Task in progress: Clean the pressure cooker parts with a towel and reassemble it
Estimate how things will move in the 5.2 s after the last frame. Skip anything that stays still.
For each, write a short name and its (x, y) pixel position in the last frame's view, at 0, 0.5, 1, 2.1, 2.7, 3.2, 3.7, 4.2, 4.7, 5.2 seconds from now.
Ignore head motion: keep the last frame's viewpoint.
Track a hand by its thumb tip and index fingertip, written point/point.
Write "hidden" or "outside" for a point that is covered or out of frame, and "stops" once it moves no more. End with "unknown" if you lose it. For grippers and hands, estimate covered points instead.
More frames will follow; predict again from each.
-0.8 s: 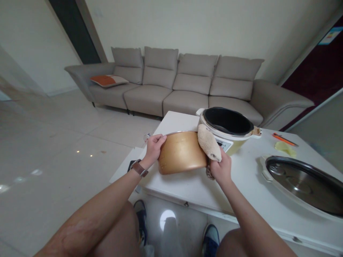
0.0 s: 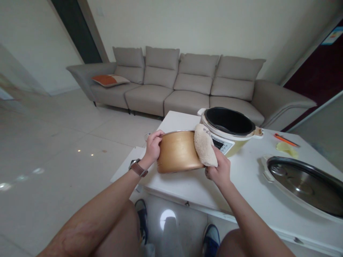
beige patterned towel: (205, 146) (205, 146) (205, 146) (205, 146) (205, 146) (208, 147) (202, 148) (212, 145) (212, 145) (195, 155)
left hand: (162, 139)/(163, 141) (162, 140)/(162, 143) (162, 140)/(161, 143) (162, 140)/(161, 143) (161, 140)/(161, 143) (162, 132)/(157, 143) (171, 135)/(162, 146) stops
right hand: (210, 162)/(206, 145) (210, 162)/(206, 145) (210, 162)/(206, 145) (210, 162)/(206, 145) (210, 162)/(206, 145) (209, 154)/(206, 144) (208, 163)/(202, 148) (214, 152)/(210, 141) (213, 154)/(210, 142) (200, 169)/(194, 156)

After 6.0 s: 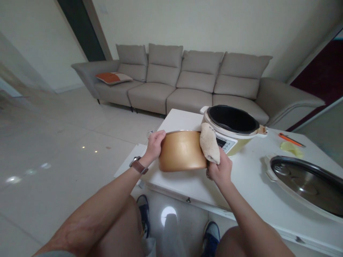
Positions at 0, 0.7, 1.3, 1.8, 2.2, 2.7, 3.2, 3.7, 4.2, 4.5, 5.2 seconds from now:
left hand: (166, 132)/(160, 142) (172, 133)/(164, 144) (174, 135)/(166, 145) (173, 133)/(166, 144) (175, 135)/(166, 146) (170, 134)/(164, 144) (169, 131)/(165, 141) (168, 133)/(165, 142) (168, 133)/(166, 142) stops
right hand: (212, 158)/(210, 145) (212, 155)/(210, 142) (214, 161)/(211, 145) (216, 150)/(213, 143) (213, 164)/(207, 147) (216, 152)/(213, 144) stops

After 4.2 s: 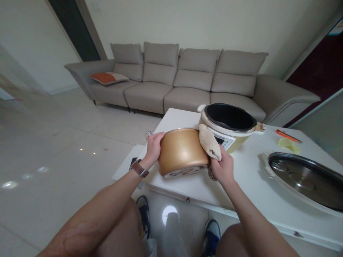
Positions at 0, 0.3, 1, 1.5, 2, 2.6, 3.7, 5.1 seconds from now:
right hand: (212, 154)/(208, 149) (212, 154)/(208, 148) (214, 153)/(210, 143) (213, 151)/(211, 142) (213, 160)/(208, 147) (216, 155)/(213, 146) (215, 157)/(211, 145) (214, 158)/(210, 147)

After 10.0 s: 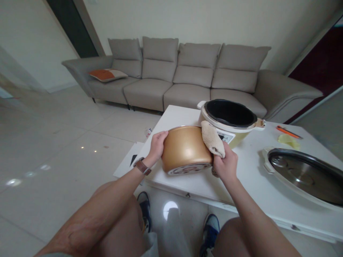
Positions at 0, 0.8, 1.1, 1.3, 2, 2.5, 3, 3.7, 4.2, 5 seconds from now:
gold inner pot: (187, 151) (186, 152) (188, 151) (187, 151) (187, 151) (186, 151) (182, 151) (183, 152) (183, 152) (178, 152)
beige patterned towel: (213, 141) (203, 146) (216, 140) (213, 141) (214, 140) (211, 141) (208, 142) (205, 142) (211, 142) (201, 146)
right hand: (216, 152)/(212, 142) (209, 164)/(201, 149) (218, 151)/(214, 143) (217, 154)/(212, 142) (218, 154)/(213, 143) (215, 157)/(212, 141) (213, 156)/(210, 142) (212, 158)/(207, 142) (213, 151)/(210, 144) (205, 161)/(200, 145)

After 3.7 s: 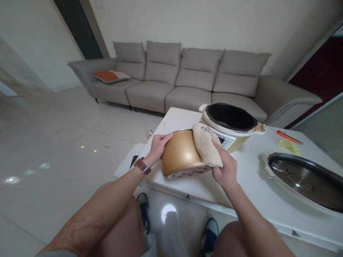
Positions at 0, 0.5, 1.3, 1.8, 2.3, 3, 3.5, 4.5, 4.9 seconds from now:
beige patterned towel: (207, 145) (212, 145) (202, 148) (204, 149) (215, 145) (215, 143) (213, 144) (214, 145) (208, 147)
right hand: (213, 160)/(208, 145) (214, 154)/(211, 147) (206, 163)/(202, 148) (207, 167)/(202, 152) (217, 152)/(212, 145) (218, 153)/(212, 144) (216, 157)/(212, 148) (216, 154)/(213, 146) (213, 162)/(209, 146)

